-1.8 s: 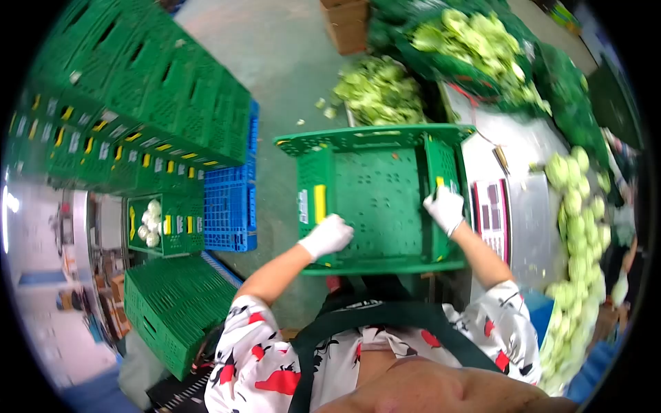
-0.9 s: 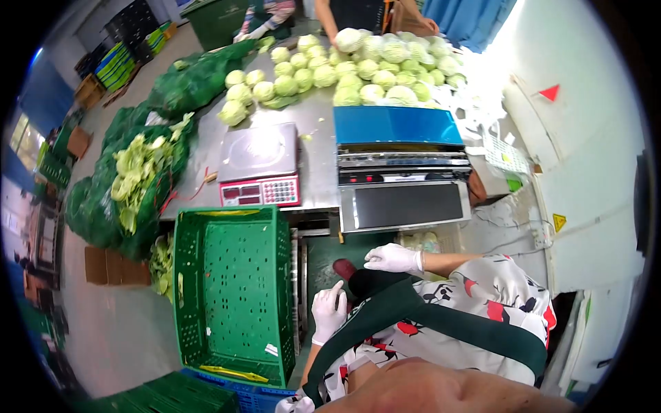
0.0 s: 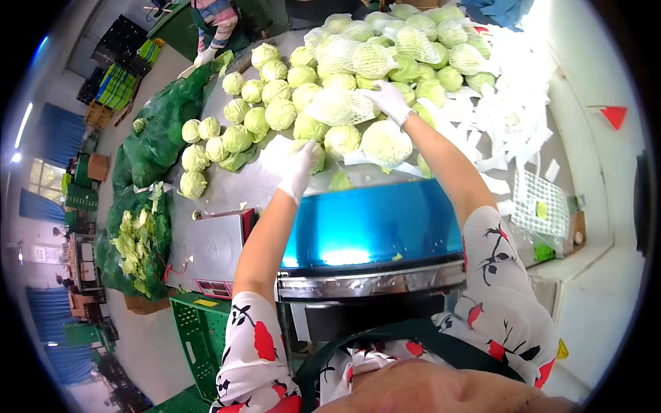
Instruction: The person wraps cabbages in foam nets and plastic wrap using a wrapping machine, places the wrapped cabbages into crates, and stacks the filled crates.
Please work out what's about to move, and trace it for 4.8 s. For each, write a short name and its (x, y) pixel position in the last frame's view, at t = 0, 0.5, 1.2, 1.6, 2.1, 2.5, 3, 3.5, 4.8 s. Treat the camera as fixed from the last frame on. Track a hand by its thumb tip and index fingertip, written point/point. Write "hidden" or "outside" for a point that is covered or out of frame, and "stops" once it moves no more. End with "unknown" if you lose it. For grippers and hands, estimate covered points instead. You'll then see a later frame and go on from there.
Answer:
cabbage in white foam net: (339, 105) (337, 120) (364, 228) (364, 228) (364, 228) (360, 289) (368, 334) (371, 337) (216, 329)
clear plastic wrap film: (370, 282) (370, 282) (370, 282) (364, 275) (361, 235) (361, 286) (365, 322) (364, 342) (359, 281)
left hand: (313, 140)/(314, 143) (320, 110)/(326, 112) (317, 263)/(295, 235) (303, 278)/(289, 259) (339, 267)/(320, 202) (345, 306)/(347, 280) (343, 333)/(357, 339) (321, 337)/(329, 335) (203, 326)/(208, 324)
right hand: (361, 92)/(370, 88) (332, 102)/(340, 104) (393, 255)/(415, 223) (418, 267)/(423, 257) (388, 254)/(385, 199) (367, 303)/(371, 271) (384, 327)/(375, 333) (413, 336)/(410, 341) (382, 130)/(388, 136)

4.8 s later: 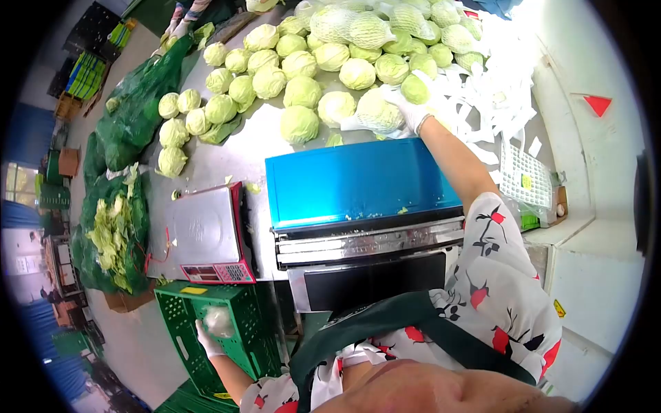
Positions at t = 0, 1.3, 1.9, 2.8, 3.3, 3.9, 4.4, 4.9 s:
cabbage in white foam net: (379, 109) (372, 190) (383, 183) (381, 295) (374, 304) (381, 311) (355, 321) (204, 330)
clear plastic wrap film: (367, 244) (367, 244) (370, 254) (375, 276) (367, 299) (365, 245) stops
left hand: (193, 317)/(198, 313) (339, 229)/(326, 200) (304, 260)/(304, 244) (364, 301)/(367, 279) (340, 326)/(344, 309) (360, 326)/(359, 324) (331, 301)/(356, 300) (183, 330)/(182, 320)
right hand: (384, 95)/(385, 103) (385, 179)/(392, 155) (438, 251)/(431, 247) (402, 298)/(394, 277) (401, 323)/(399, 314) (390, 307)/(384, 309) (374, 276)/(377, 262) (365, 105)/(363, 107)

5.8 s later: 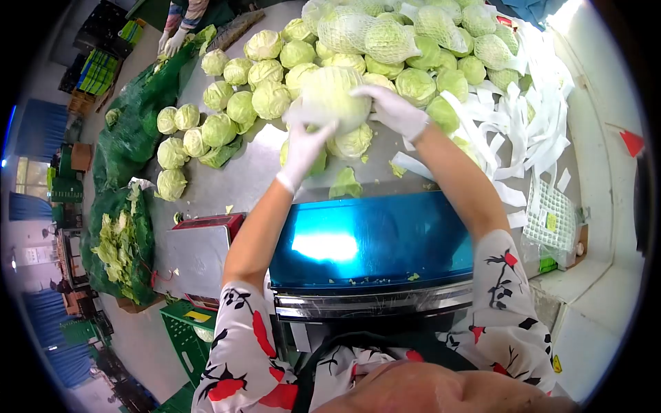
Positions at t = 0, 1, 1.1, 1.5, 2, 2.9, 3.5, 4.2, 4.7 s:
cabbage in white foam net: (335, 98) (368, 255) (368, 255) (368, 255) (366, 271) (377, 347) (393, 349) (302, 360) (248, 390)
clear plastic wrap film: (372, 301) (368, 295) (366, 302) (358, 275) (370, 261) (375, 340) (362, 297) stops
left hand: (338, 128)/(316, 105) (306, 308)/(288, 290) (296, 325)/(294, 311) (292, 352)/(238, 262) (353, 320)/(347, 254) (325, 370)/(330, 360) (368, 365)/(368, 359) (267, 363)/(283, 355) (193, 340)/(183, 337)
right hand: (357, 88)/(343, 87) (426, 305)/(438, 294) (429, 325)/(427, 317) (413, 319)/(415, 269) (380, 315)/(383, 251) (410, 375)/(411, 364) (390, 357)/(385, 356) (348, 339)/(355, 323) (385, 80)/(420, 51)

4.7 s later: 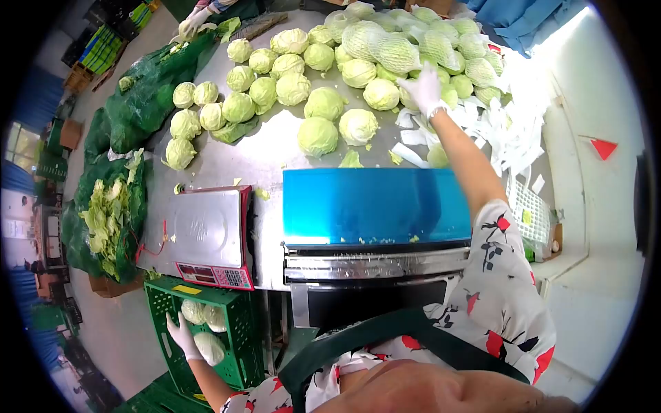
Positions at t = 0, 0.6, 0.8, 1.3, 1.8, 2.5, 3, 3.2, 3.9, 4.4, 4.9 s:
cabbage in white foam net: (399, 55) (402, 64) (396, 111) (205, 239) (208, 247) (319, 217) (406, 222) (406, 222) (399, 211) (384, 324) (380, 318)
clear plastic wrap film: (372, 265) (372, 265) (372, 265) (372, 265) (372, 265) (372, 265) (372, 260) (373, 257) (394, 212) (381, 303) (378, 319)
left hand: (181, 314)/(169, 312) (235, 241)/(230, 226) (294, 211)/(282, 186) (200, 242)/(199, 233) (212, 278)/(184, 281) (312, 234)/(289, 208) (313, 270)/(286, 249) (320, 267)/(310, 249) (399, 250)/(389, 191) (377, 334)/(377, 331) (342, 343)/(347, 332)
right hand: (397, 81)/(425, 63) (409, 53)/(401, 53) (414, 90)/(391, 93) (231, 246)/(237, 231) (222, 236)/(232, 213) (322, 210)/(327, 195) (444, 257)/(466, 248) (434, 259)/(439, 249) (411, 241)/(418, 195) (403, 327)/(390, 334) (426, 330)/(422, 330)

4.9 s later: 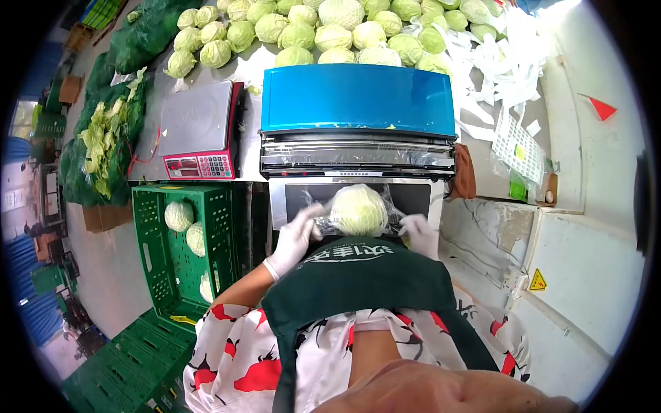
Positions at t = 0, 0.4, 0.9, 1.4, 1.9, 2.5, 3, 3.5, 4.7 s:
cabbage in white foam net: (358, 211) (357, 232) (367, 229) (180, 225) (200, 301) stops
cabbage in white foam net: (379, 58) (379, 58) (379, 58) (378, 61) (373, 61) (367, 31) (208, 100) (190, 117) (190, 117)
clear plastic wrap film: (356, 212) (351, 158) stops
left hand: (312, 220)/(318, 207) (339, 242)/(334, 240) (353, 162)/(355, 136) (157, 215)/(170, 200) (168, 136)/(169, 131) (337, 36)/(318, 22) (203, 105)/(199, 99) (182, 140)/(167, 154) (293, 151)/(285, 130)
right hand: (406, 222)/(403, 223) (370, 237)/(372, 236) (355, 185)/(350, 178) (370, 51)/(378, 59) (371, 41)/(367, 53) (384, 16)/(367, 21) (232, 84)/(244, 75) (207, 84)/(219, 85) (405, 144)/(415, 137)

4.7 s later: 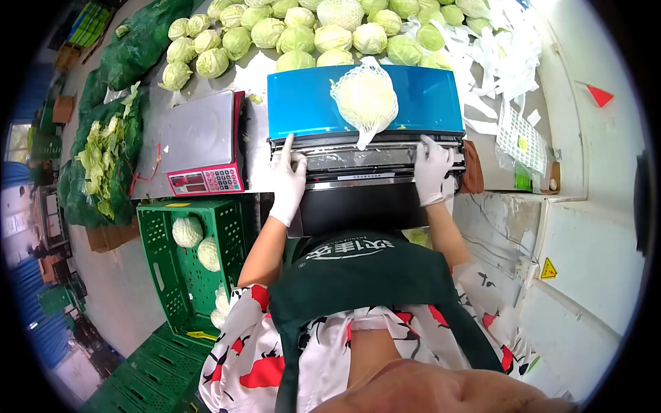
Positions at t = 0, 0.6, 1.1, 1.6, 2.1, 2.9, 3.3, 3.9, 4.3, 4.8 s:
cabbage in white foam net: (367, 98) (362, 96) (380, 229) (366, 220) (371, 240) (187, 246) (192, 295) stops
cabbage in white foam net: hidden hidden hidden hidden (375, 5) (375, 5) (369, 3) (320, 61) (362, 104) (341, 104)
clear plastic wrap film: (362, 158) (363, 104) (364, 199) (362, 215) (360, 157) stops
left hand: (306, 162)/(296, 141) (360, 126)/(339, 67) (368, 219)/(372, 218) (321, 238)/(325, 219) (345, 248)/(344, 247) (165, 245)/(176, 228) (154, 232)/(151, 232) (297, 76)/(284, 58) (351, 118)/(327, 95) (294, 161)/(290, 146)
right hand: (418, 147)/(426, 139) (377, 123)/(375, 66) (395, 220)/(385, 218) (408, 229)/(404, 228) (360, 232)/(358, 236) (392, 15)/(394, 16) outside (328, 37)/(318, 40) (371, 85)/(377, 82) (422, 152)/(422, 146)

